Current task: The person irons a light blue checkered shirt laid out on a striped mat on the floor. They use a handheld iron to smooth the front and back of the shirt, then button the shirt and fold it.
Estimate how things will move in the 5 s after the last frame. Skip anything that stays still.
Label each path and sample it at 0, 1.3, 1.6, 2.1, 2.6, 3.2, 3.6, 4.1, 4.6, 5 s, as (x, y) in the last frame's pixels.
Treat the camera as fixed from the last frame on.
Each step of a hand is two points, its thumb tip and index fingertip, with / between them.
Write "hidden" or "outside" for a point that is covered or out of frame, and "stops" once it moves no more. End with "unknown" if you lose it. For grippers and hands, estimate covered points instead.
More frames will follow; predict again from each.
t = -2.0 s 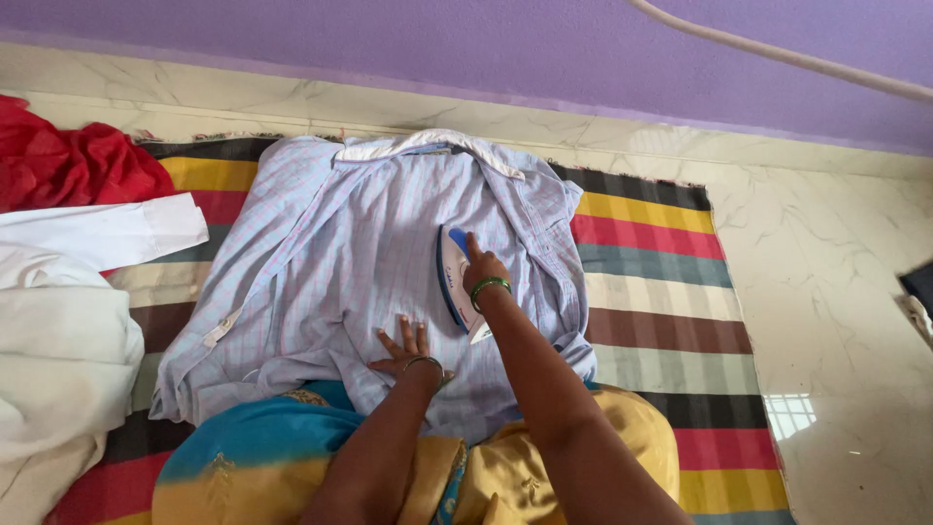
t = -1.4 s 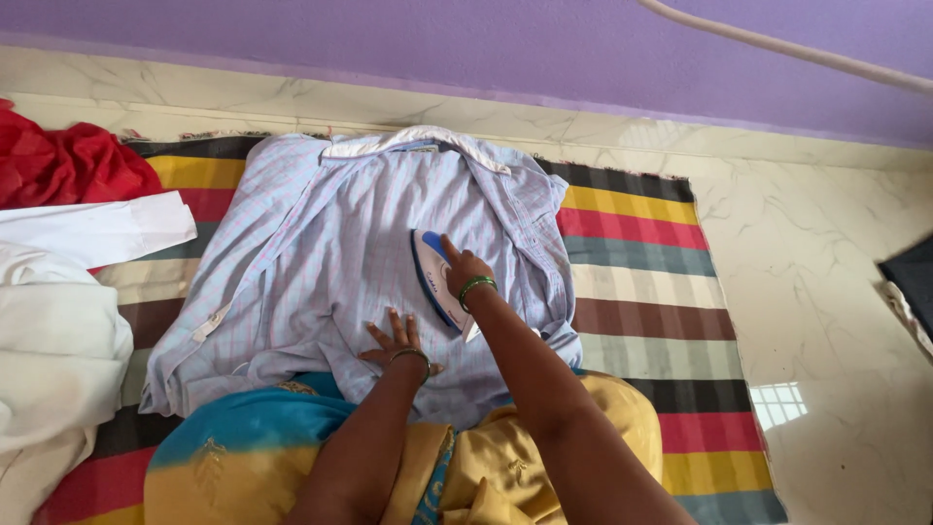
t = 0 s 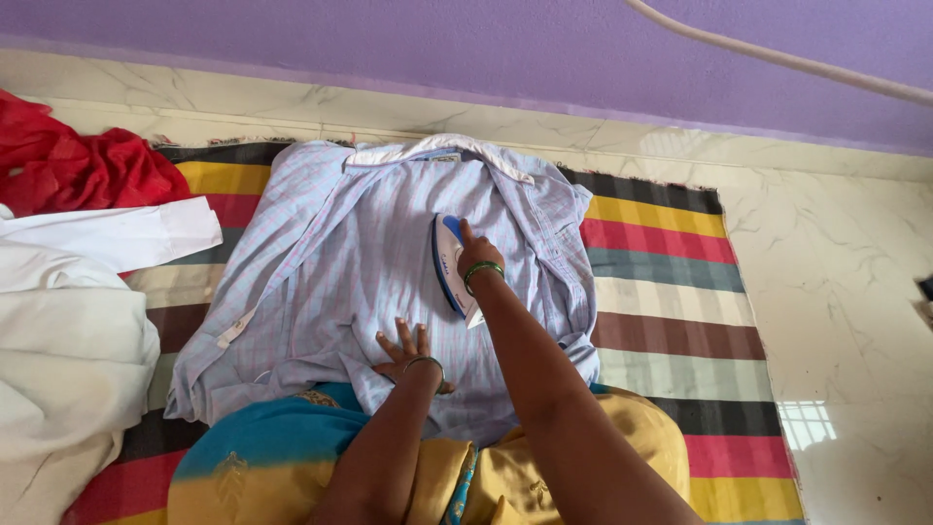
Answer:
blue and white clothes iron: (456, 265) (461, 328) (470, 287) (477, 275) (485, 332) (494, 315) (505, 276) (499, 303) (493, 341) (498, 300)
left hand: (452, 390)/(420, 322) (454, 391)/(424, 331) (455, 390)/(424, 330) (454, 391)/(422, 330) (454, 386)/(423, 324) (466, 387)/(448, 330) (465, 384)/(446, 330) (466, 384)/(448, 329) (465, 375)/(454, 326) (470, 376)/(453, 329)
right hand: (466, 254)/(466, 217) (473, 324)/(475, 283) (479, 279)/(489, 244) (487, 267)/(497, 227) (497, 328)/(507, 286) (502, 312)/(518, 272) (512, 265)/(531, 233) (510, 296)/(517, 257) (506, 335)/(508, 296) (504, 291)/(516, 255)

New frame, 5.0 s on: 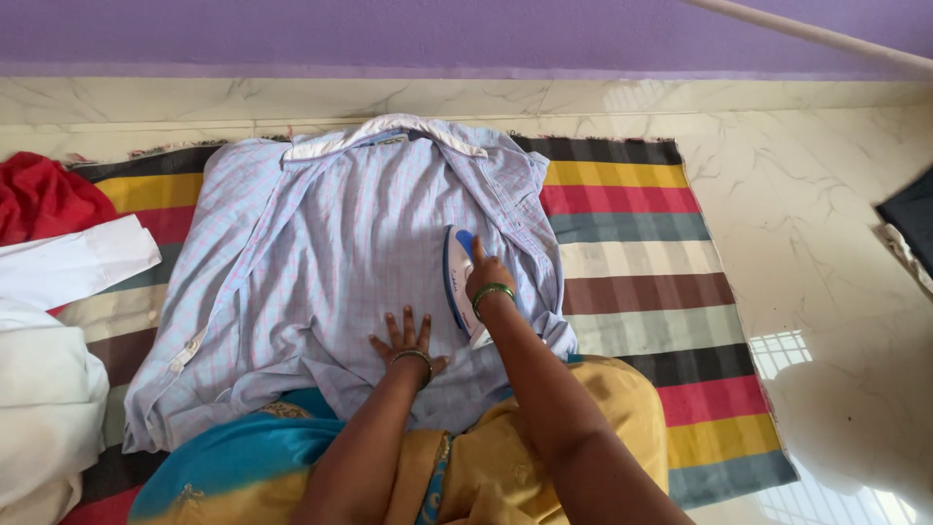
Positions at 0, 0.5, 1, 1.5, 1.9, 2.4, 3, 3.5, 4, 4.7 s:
blue and white clothes iron: (466, 281) (465, 243) (464, 299) (460, 312) (462, 260) (462, 247) (462, 318) (463, 284) (466, 241) (463, 318)
left hand: (449, 361)/(427, 316) (449, 358)/(426, 315) (446, 346)/(427, 309) (447, 358)/(428, 311) (455, 359)/(431, 314) (454, 358)/(430, 313) (446, 341)/(431, 302) stops
right hand: (472, 272)/(479, 234) (474, 235)/(483, 197) (475, 291)/(474, 252) (473, 306)/(472, 267) (470, 251)/(476, 212) (468, 238)/(473, 198) (476, 311)/(472, 270) (470, 276)/(475, 237) (474, 231)/(483, 191) (476, 312)/(471, 270)

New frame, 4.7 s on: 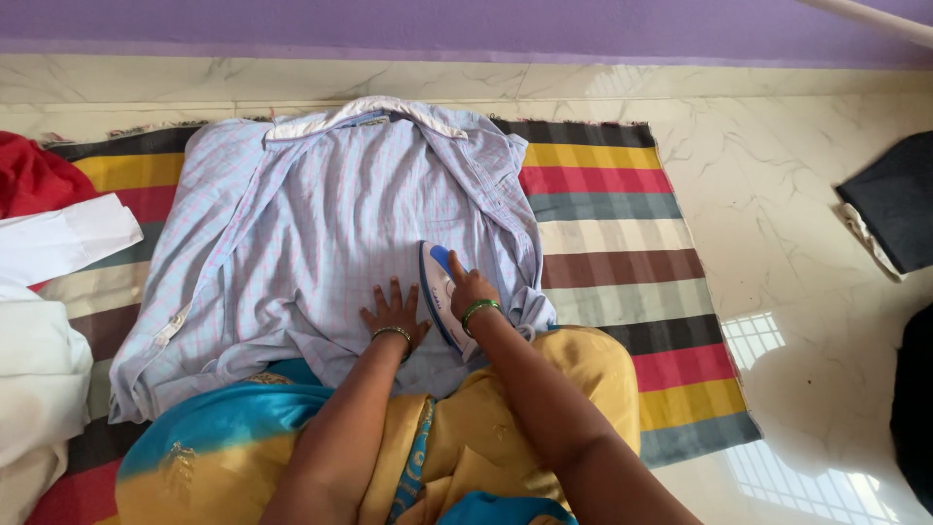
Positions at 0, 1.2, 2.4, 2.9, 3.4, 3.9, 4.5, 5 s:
blue and white clothes iron: (445, 296) (442, 223) (441, 278) (432, 224) (434, 258) (443, 300) (437, 240) (435, 221)
right hand: (458, 290)/(453, 250) (452, 214)/(452, 172) (453, 271)/(445, 230) (442, 215)/(441, 172) (445, 248)/(436, 209) (456, 295)/(447, 254) (449, 231)/(448, 191) (448, 212)/(443, 170)

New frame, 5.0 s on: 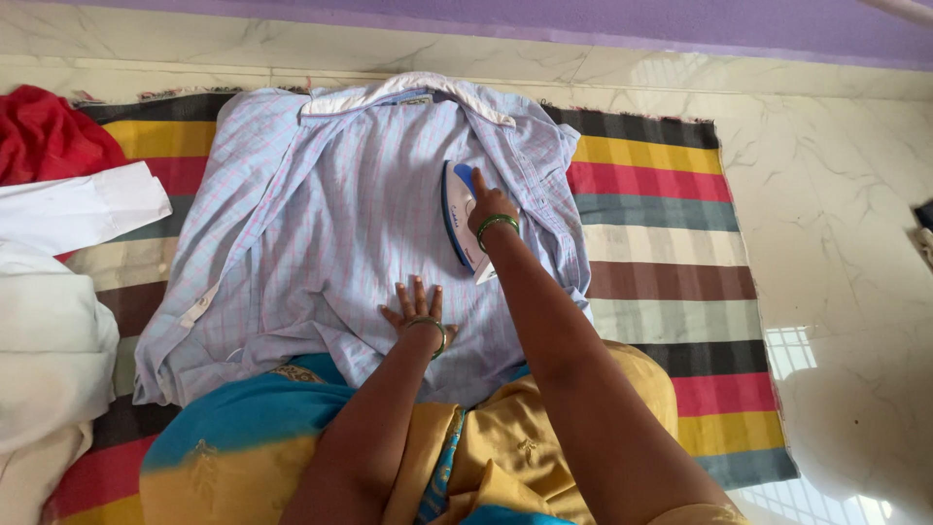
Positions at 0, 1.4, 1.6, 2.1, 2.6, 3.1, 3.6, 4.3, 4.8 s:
blue and white clothes iron: (465, 219) (458, 240) (460, 224) (458, 250) (464, 301) (461, 266) (461, 224) (463, 292) (461, 282)
right hand: (479, 210)/(477, 166) (473, 232)/(470, 190) (471, 215)/(471, 171) (474, 241)/(468, 199) (477, 295)/(470, 251) (475, 261)/(474, 218) (471, 216)/(474, 170) (477, 284)/(472, 242) (474, 280)/(472, 236)

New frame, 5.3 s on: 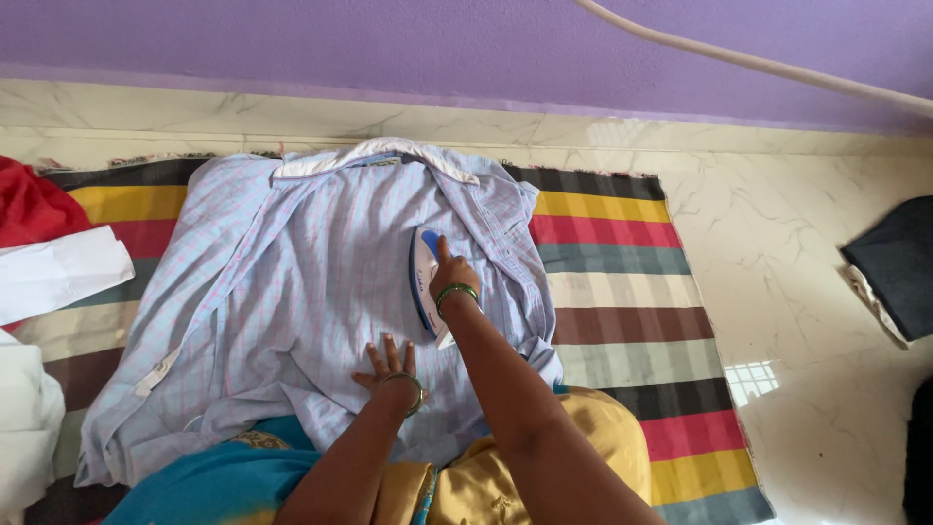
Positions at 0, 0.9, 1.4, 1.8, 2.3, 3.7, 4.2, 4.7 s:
blue and white clothes iron: (432, 283) (435, 342) (431, 336) (431, 299) (432, 285) (436, 314) (435, 267) (434, 302)
left hand: (427, 393)/(409, 342) (419, 375)/(405, 339) (420, 383)/(405, 338) (423, 383)/(409, 338) (425, 387)/(409, 338) (409, 397)/(406, 341) (408, 401)/(405, 338) (419, 392)/(406, 341)
right hand: (441, 276)/(446, 235) (449, 334)/(444, 290) (446, 333)/(443, 289) (442, 292)/(445, 250) (442, 279)/(444, 234) (442, 303)/(450, 265) (447, 259)/(452, 218) (447, 297)/(445, 252)

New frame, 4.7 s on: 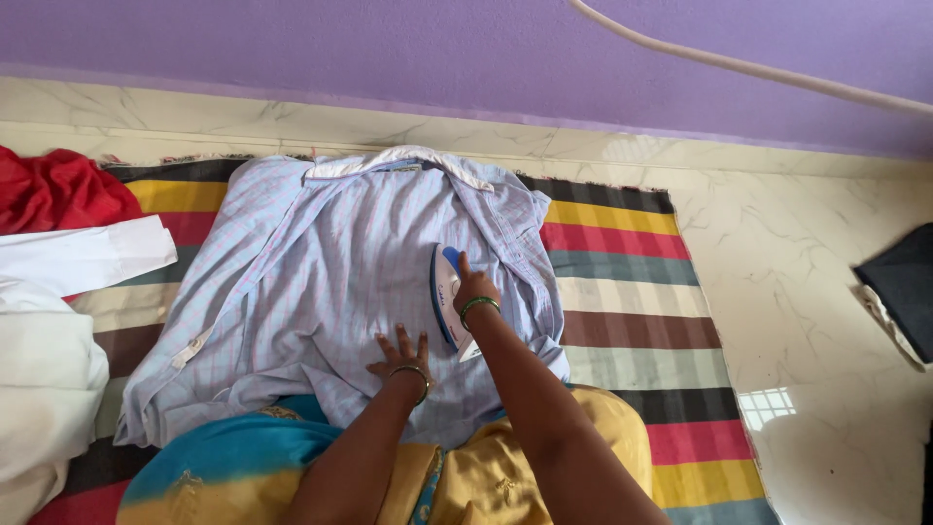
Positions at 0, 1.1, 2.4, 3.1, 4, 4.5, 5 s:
blue and white clothes iron: (452, 298) (448, 321) (459, 322) (458, 350) (459, 270) (457, 284) (457, 333)
left hand: (432, 382)/(422, 333) (436, 380)/(424, 331) (433, 374)/(428, 340) (434, 375)/(428, 333) (423, 393)/(431, 335) (417, 395)/(432, 331) (437, 369)/(432, 328)
right hand: (464, 293)/(465, 250) (465, 316)/(463, 274) (471, 315)/(470, 269) (473, 346)/(469, 301) (470, 264)/(477, 224) (470, 279)/(469, 235) (471, 328)/(464, 284)

